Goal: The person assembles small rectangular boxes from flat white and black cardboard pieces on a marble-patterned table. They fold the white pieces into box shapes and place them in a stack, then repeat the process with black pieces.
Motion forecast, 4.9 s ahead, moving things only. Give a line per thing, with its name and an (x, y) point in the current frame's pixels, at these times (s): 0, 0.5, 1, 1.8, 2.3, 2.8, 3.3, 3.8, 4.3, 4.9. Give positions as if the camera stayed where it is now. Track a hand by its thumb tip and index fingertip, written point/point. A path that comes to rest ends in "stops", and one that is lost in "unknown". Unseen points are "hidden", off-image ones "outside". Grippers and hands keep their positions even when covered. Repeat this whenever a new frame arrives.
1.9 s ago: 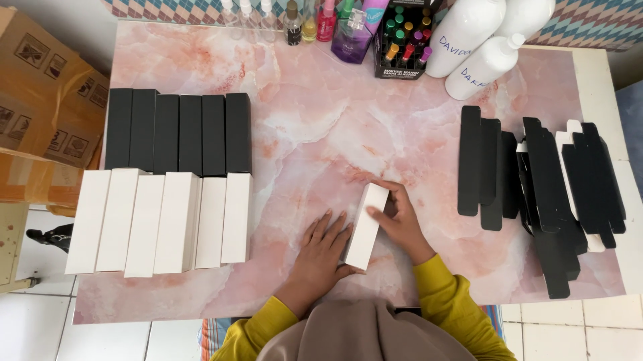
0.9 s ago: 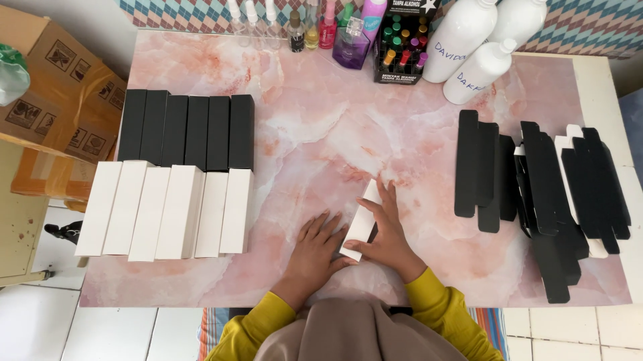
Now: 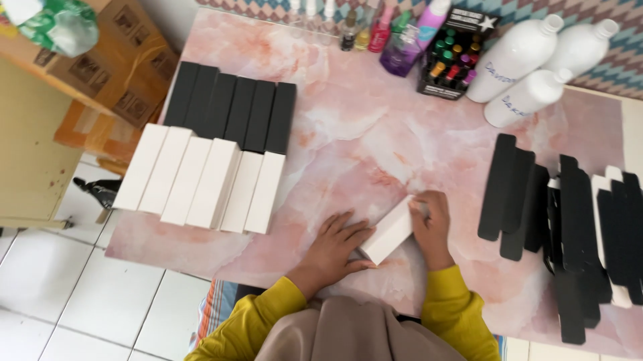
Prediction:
assembled white cardboard box: (390, 231) (376, 230) (253, 200) (235, 187) (254, 182) stops
flat white cardboard box blank: (600, 221) (600, 221) (600, 221) (600, 221) (600, 221) (600, 221) (600, 221) (600, 221) (600, 221) (615, 206)
flat black cardboard box blank: (623, 236) (623, 236) (623, 236) (623, 236) (623, 236) (623, 236) (623, 236) (623, 236) (637, 223) outside
left hand: (375, 267)/(372, 229) (348, 259)/(363, 247) (244, 243)/(253, 230) (241, 231)/(239, 221) (323, 228)/(341, 219) (396, 268)/(424, 254) (448, 268)/(479, 261) (606, 238)/(640, 212) (595, 226)/(600, 202) (631, 235)/(618, 219)
right hand: (411, 202)/(414, 198) (406, 213)/(406, 203) (279, 173)/(275, 161) (249, 163)/(241, 153) (325, 203)/(322, 192) (403, 253)/(402, 245) (467, 256)/(462, 248) (606, 243)/(637, 227) (614, 236)/outside (633, 237)/outside

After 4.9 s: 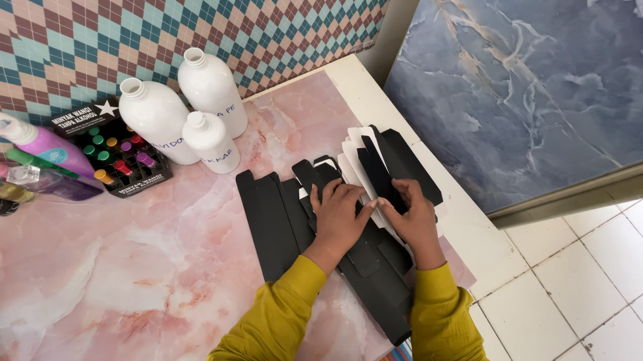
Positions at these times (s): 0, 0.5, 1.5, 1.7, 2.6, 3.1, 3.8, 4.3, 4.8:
flat white cardboard box blank: (357, 178) (350, 180) (266, 297) (229, 339) (165, 360) outside outside outside outside
flat black cardboard box blank: (380, 174) (376, 177) (380, 201) stops
left hand: (374, 202)/(364, 190) (353, 198)/(350, 202) (253, 335)/(245, 300) outside/(216, 333) outside outside outside outside outside
right hand: (379, 201)/(395, 183) (370, 204)/(385, 187) (290, 326)/(289, 294) outside/(246, 348) outside/(186, 351) outside (195, 354)/(191, 351) outside (228, 343)/(222, 319)

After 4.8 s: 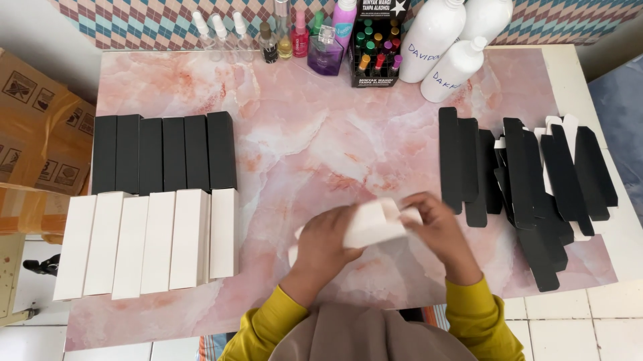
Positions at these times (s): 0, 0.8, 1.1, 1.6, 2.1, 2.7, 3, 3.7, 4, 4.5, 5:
flat white cardboard box blank: (362, 227) (353, 218) (350, 217) (347, 219) stops
left hand: (365, 244)/(356, 206) (362, 206)/(340, 182) (349, 216)/(344, 191) (351, 238)/(337, 198) (352, 240)/(338, 202) (352, 255)/(336, 200) (355, 259)/(335, 198) (354, 257)/(341, 202) stops
right hand: (403, 220)/(404, 201) (356, 228)/(365, 195) (351, 227)/(357, 200) (355, 249)/(367, 215) (354, 190)/(377, 155) (347, 245)/(374, 199) (337, 197)/(372, 152) (358, 258)/(385, 218) (357, 209)/(394, 171) (363, 174)/(367, 165) (355, 235)/(354, 208)

